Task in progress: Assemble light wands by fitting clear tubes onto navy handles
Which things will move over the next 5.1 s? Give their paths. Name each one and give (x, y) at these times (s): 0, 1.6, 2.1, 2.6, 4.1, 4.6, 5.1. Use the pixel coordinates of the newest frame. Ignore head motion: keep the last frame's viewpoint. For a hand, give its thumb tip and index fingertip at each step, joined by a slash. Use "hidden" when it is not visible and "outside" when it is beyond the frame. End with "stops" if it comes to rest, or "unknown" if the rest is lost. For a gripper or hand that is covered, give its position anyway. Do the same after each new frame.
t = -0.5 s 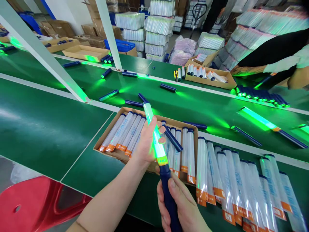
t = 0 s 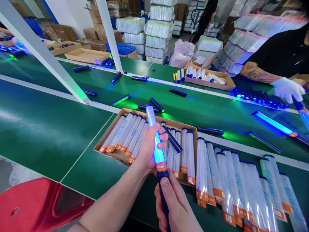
clear tube with orange band: (156, 139) outside stops
navy wand handle: (165, 193) hidden outside outside outside outside hidden
clear tube with orange band: hidden (145, 134) (155, 134) (157, 130) (231, 110) stops
navy wand handle: hidden hidden (174, 187) (173, 192) (249, 118) stops
navy wand handle: hidden hidden hidden hidden hidden (250, 129) (165, 147)
left hand: (165, 125)/(157, 128) (151, 124)/(148, 125) (155, 116)/(155, 123) (158, 116)/(157, 121) (147, 138)/(145, 136) unknown

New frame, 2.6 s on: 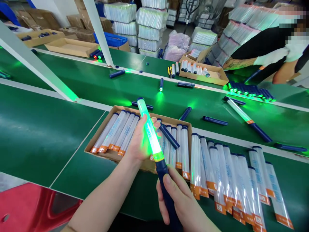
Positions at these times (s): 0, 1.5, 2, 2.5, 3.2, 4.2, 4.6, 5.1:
clear tube with orange band: (150, 130) (226, 107) stops
navy wand handle: (168, 192) (242, 114) (242, 114) (242, 114) (242, 114) (242, 114) (242, 114) hidden
clear tube with orange band: hidden hidden hidden (130, 132) (133, 135) (127, 139) (179, 87) (182, 94)
navy wand handle: hidden hidden (244, 123) (162, 148) (152, 196) (143, 192) (188, 102) (267, 131)
navy wand handle: hidden hidden hidden hidden (153, 152) (153, 152) (153, 152) (139, 147)
left hand: (151, 114)/(151, 119) (141, 136)/(139, 134) unknown
right hand: (161, 174)/(156, 187) (180, 113)/(180, 108) (240, 117)/(246, 118) (157, 149)/(158, 144) (151, 181)/(145, 175) (138, 178)/(137, 178) (185, 98)/(187, 98) (136, 150)/(140, 136)

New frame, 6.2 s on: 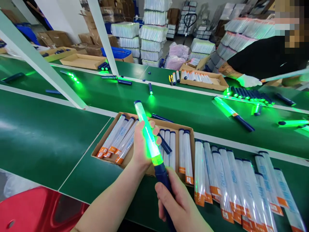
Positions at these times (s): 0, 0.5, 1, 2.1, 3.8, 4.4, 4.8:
clear tube with orange band: (148, 132) (147, 136) (150, 142) (227, 112) stops
navy wand handle: (166, 193) (168, 193) (161, 192) (260, 124) stops
clear tube with orange band: hidden hidden hidden (145, 126) (137, 143) (173, 92) (291, 106)
navy wand handle: hidden hidden (193, 129) (221, 127) (144, 190) (187, 164) (216, 147)
clear tube with orange band: hidden hidden hidden hidden hidden (138, 135) (132, 141)
navy wand handle: hidden hidden hidden hidden hidden (157, 116) (171, 107)
left hand: (149, 120)/(147, 121) (151, 123)/(148, 127) (154, 130)/(154, 129) (141, 125)/(140, 125) (138, 128)/(139, 128) (135, 143)/(137, 142) (137, 134)/(136, 130)
right hand: (156, 181)/(154, 177) (157, 181)/(152, 183) (150, 187)/(150, 178) (213, 133)/(212, 128) (145, 187)/(140, 183) (174, 110)/(175, 108) (168, 107)/(165, 101)

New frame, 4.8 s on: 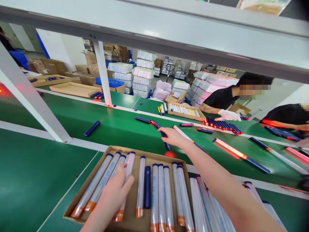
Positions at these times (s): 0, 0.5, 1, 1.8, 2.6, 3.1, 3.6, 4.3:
navy wand handle: (222, 208) (242, 182) (242, 182) (242, 182) (242, 182) (242, 182) hidden hidden
clear tube with orange band: (126, 184) (147, 172) (159, 190) (148, 194) (180, 133) (222, 145) stops
navy wand handle: (165, 140) (200, 160) outside outside (207, 220) (230, 186) stops
clear tube with orange band: hidden hidden hidden hidden (119, 176) (127, 164) (138, 170) (152, 178)
navy wand handle: (92, 128) (92, 128) (92, 128) (92, 128) (92, 128) (178, 165) outside outside
left hand: (131, 174)/(130, 168) (145, 153)/(146, 157) (159, 162)/(155, 169) (156, 168)/(148, 169) (128, 178)/(126, 177) (133, 157)/(132, 155) unknown
right hand: (163, 140)/(159, 134) (197, 167)/(197, 165) outside outside (177, 140)/(179, 139) (169, 169)/(168, 159) outside/(161, 231) outside

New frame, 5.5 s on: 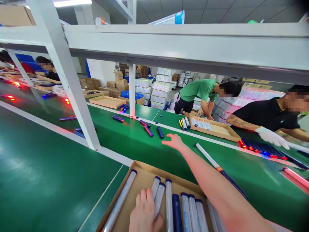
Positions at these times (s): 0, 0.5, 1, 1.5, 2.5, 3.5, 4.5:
clear tube with orange band: (158, 198) (158, 198) (158, 198) (156, 209) outside (187, 211) outside
navy wand handle: hidden (153, 126) (170, 134) (201, 211) outside outside hidden
clear tube with orange band: (154, 191) (154, 191) (154, 191) (154, 191) (154, 191) (154, 191) (143, 176)
navy wand handle: hidden hidden (170, 134) (177, 150) (212, 227) stops
navy wand handle: hidden hidden (166, 131) (172, 203) outside stops
right hand: (166, 142)/(170, 137) (153, 132)/(158, 129) (168, 138)/(170, 136) (188, 210)/(193, 209) outside outside (195, 175)/(190, 167)

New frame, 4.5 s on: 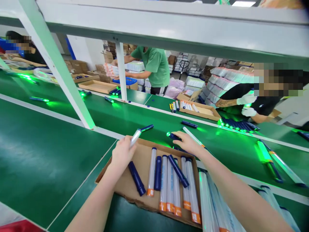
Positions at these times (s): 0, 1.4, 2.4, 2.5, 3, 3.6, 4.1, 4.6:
clear tube with orange band: (131, 143) (159, 159) (156, 165) (156, 166) (180, 129) (193, 132) stops
navy wand handle: (176, 138) (176, 227) (169, 228) (165, 229) (190, 144) (210, 149) stops
clear tube with orange band: (117, 160) (117, 160) (117, 160) (117, 160) (111, 170) (125, 152) (150, 158) (149, 164)
navy wand handle: (178, 171) (178, 171) (178, 171) (178, 171) (178, 171) (178, 169) (178, 220) (183, 208)
left hand: (134, 145)/(133, 144) (150, 138)/(160, 144) (154, 142)/(155, 157) (154, 143)/(156, 158) (137, 150)/(134, 149) (132, 147)/(129, 149) (153, 144)/(152, 149) (150, 150)/(152, 155)
right hand: (173, 142)/(170, 138) (169, 214)/(165, 203) (161, 215)/(158, 208) (158, 211)/(155, 207) (187, 146)/(188, 147) (169, 166)/(171, 159) (174, 218)/(169, 206) (186, 219)/(189, 218)

